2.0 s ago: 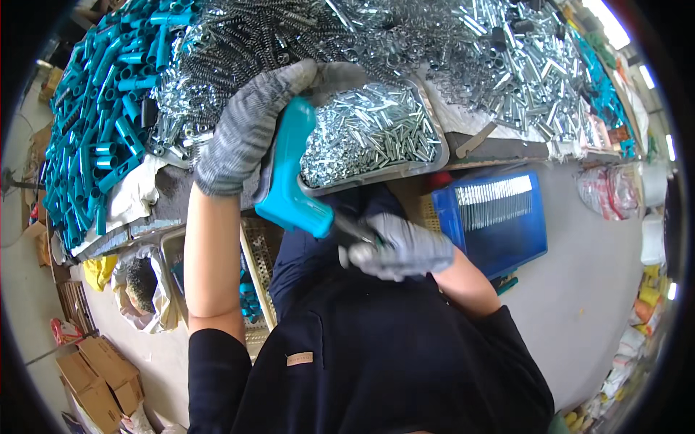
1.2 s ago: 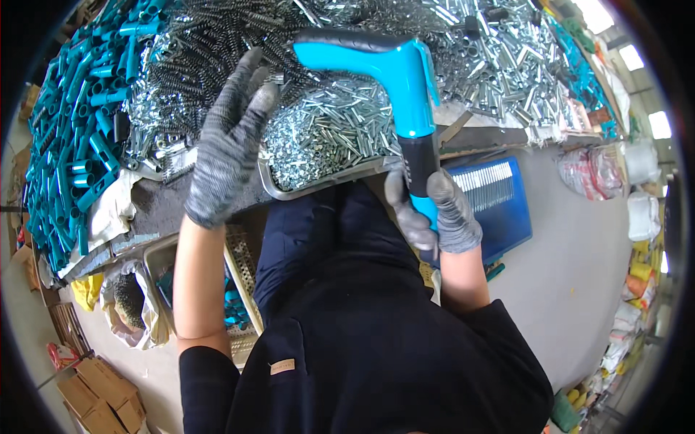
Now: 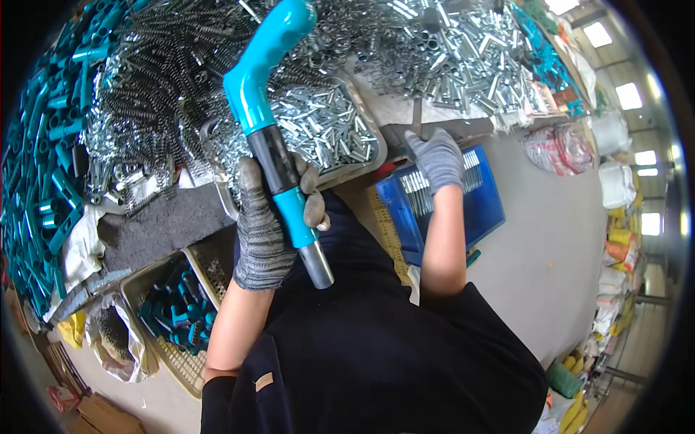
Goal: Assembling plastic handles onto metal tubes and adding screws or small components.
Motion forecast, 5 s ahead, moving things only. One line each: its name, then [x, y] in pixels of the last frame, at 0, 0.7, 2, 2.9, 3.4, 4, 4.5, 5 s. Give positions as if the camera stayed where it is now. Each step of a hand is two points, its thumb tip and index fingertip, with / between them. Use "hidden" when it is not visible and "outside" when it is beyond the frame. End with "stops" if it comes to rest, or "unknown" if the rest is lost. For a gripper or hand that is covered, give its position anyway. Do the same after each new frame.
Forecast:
teal and black pistol-grip tool: [266, 143] [308, 143] [246, 156] [448, 130] [428, 195] [411, 188] [416, 192] [426, 191]
flat metal blade: [417, 116] [316, 218] [403, 105] [394, 105] stops
threaded steel nozzle: hidden hidden hidden hidden hidden [166, 186] [282, 219] [304, 221]
left hand: [233, 160]/[300, 165] [279, 159]/[325, 160] [279, 191]/[280, 176] [85, 161]/[83, 152] [104, 135]/[93, 139] [133, 183]/[163, 166] [295, 225]/[279, 189] [290, 223]/[294, 245]
right hand: [408, 134]/[432, 142] [336, 223]/[338, 228] [415, 118]/[423, 114] [418, 154]/[398, 165] [361, 189]/[338, 159] [331, 211]/[323, 172] [330, 224]/[321, 191] [338, 223]/[326, 194]

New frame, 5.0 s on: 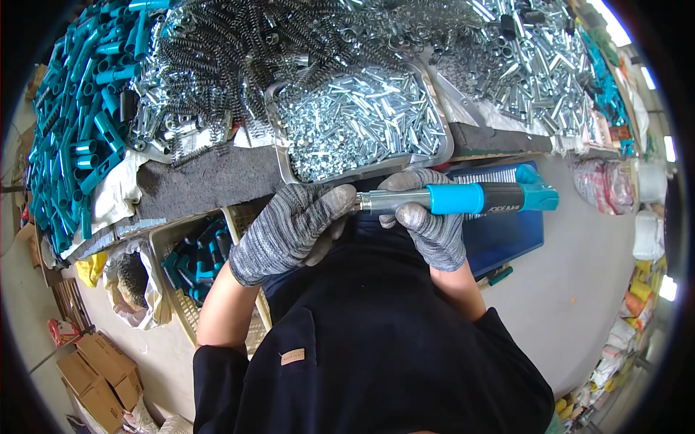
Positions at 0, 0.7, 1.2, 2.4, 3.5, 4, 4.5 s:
teal and black pistol-grip tool: [491, 197] [496, 193] [503, 227] [500, 198] [491, 197] [504, 205] [509, 201]
threaded steel nozzle: [363, 202] [365, 197] [347, 200] [372, 183] [360, 179] [367, 190] [353, 190]
left hand: [350, 201]/[347, 224] [365, 210]/[355, 181] [339, 160]/[336, 208] [365, 191]/[357, 163] [363, 194]/[359, 160] [359, 188]/[352, 191] [367, 200]/[355, 191]
right hand: [401, 211]/[390, 179] [430, 204]/[404, 170] [386, 226]/[390, 192] [425, 195]/[406, 165] [426, 185]/[397, 161] [412, 207]/[398, 170] [413, 213]/[398, 177]

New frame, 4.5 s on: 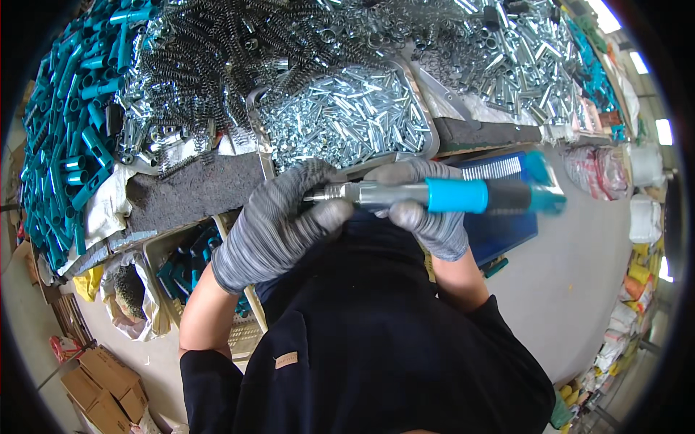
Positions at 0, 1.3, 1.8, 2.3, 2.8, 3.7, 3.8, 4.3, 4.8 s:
teal and black pistol-grip tool: [496, 196] [490, 149] [477, 141] [487, 152] [492, 164] [484, 164] [488, 172] [464, 151] [483, 190]
threaded steel nozzle: [337, 194] [363, 214] [372, 235] [362, 205] [362, 252] [377, 247] [372, 205] [372, 203] [392, 218]
left hand: [350, 203]/[339, 195] [375, 212]/[355, 204] [373, 224]/[356, 210] [371, 213]/[362, 210] [400, 271]/[381, 285] [392, 260]/[372, 271] [372, 220]/[358, 217] [375, 208]/[364, 201] [393, 223]/[384, 214]
right hand: [397, 214]/[381, 178] [405, 174]/[393, 180] [405, 193]/[391, 192] [388, 176]/[388, 179] [407, 212]/[389, 205] [405, 219]/[395, 203] [395, 194]/[397, 185] [381, 180]/[386, 186] [393, 197]/[401, 205]

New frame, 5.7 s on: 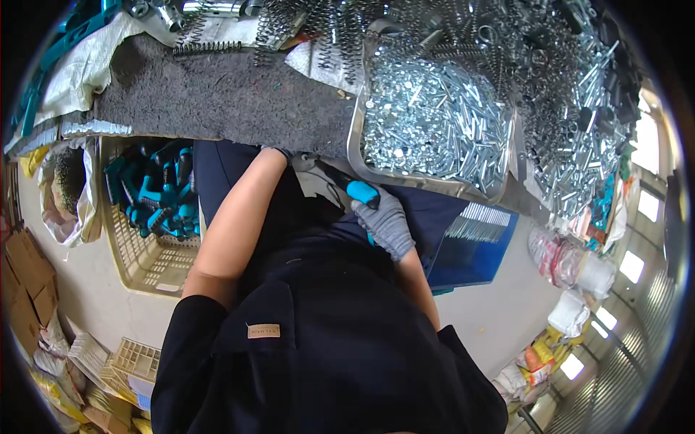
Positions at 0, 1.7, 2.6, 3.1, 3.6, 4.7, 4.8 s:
teal and black pistol-grip tool: [345, 182] hidden hidden hidden [325, 207] [362, 189] [326, 189]
left hand: [317, 112]/[309, 96] [305, 187]/[320, 178] [318, 171]/[330, 166] [316, 171]/[330, 175] [360, 241]/[340, 218] [354, 196]/[353, 164] [340, 209]/[349, 182]
right hand: [354, 202]/[359, 189] [295, 172]/[295, 150] [322, 169]/[309, 158] [324, 172]/[324, 156] [327, 159]/[314, 158] [352, 154]/[351, 133] [334, 160]/[338, 143]

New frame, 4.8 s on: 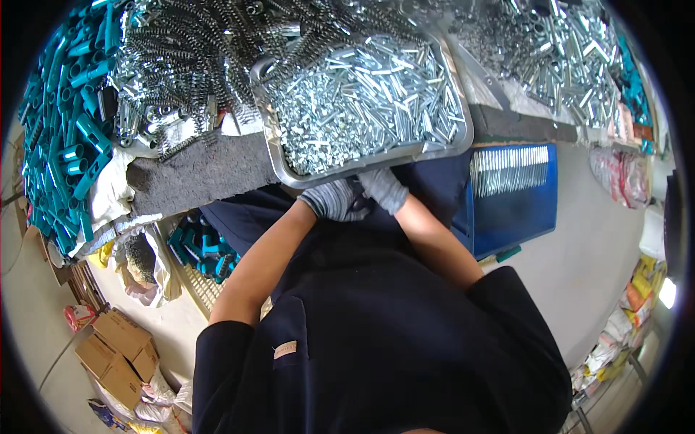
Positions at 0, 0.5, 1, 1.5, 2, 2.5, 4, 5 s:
teal and black pistol-grip tool: [356, 193] [336, 198] [309, 206] [269, 218] hidden hidden hidden hidden
short steel pin: hidden hidden hidden hidden hidden hidden [583, 92] [501, 91]
left hand: [372, 208]/[374, 181] [368, 156]/[344, 148] [384, 171]/[372, 150] [288, 233]/[273, 217] [170, 235]/[165, 231] [203, 172]/[199, 167] [243, 121]/[242, 116] [332, 143]/[320, 112]
right hand: [357, 165]/[357, 148] [340, 191]/[340, 171] [336, 192]/[333, 166] [389, 146]/[380, 140] [375, 148]/[364, 155] [430, 213]/[396, 202] [571, 77]/[578, 79] [468, 61]/[424, 59]

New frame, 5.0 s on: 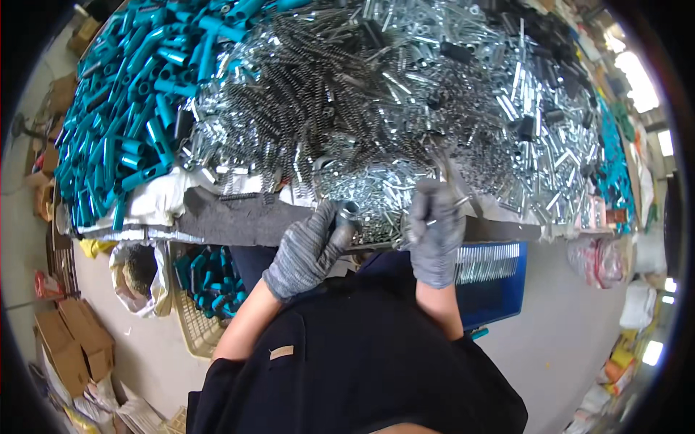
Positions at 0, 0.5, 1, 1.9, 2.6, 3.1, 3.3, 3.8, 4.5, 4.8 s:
threaded steel nozzle: [346, 214] [372, 231] [304, 204] [285, 189] [339, 240] [327, 218] [290, 184] [287, 182] [322, 194] [352, 223]
short steel pin: [448, 210] [409, 213] hidden hidden hidden hidden hidden hidden hidden hidden
long steel rod: hidden hidden hidden hidden hidden hidden hidden hidden [501, 239] [404, 207]
left hand: [351, 231]/[343, 208] [366, 234]/[368, 228] [315, 225]/[299, 187] [283, 202]/[279, 188] [336, 251]/[332, 226] [327, 228]/[316, 217] [278, 188]/[289, 194] [282, 196]/[288, 193] [328, 214]/[323, 208] [366, 243]/[356, 233]
right hand: [433, 196]/[411, 190] [453, 191]/[411, 179] [340, 248]/[327, 242] [465, 175]/[477, 172] [391, 250]/[388, 225] [414, 276]/[401, 264] [459, 262]/[458, 260] [444, 260]/[449, 260] [501, 241]/[498, 231] [407, 211]/[411, 185]

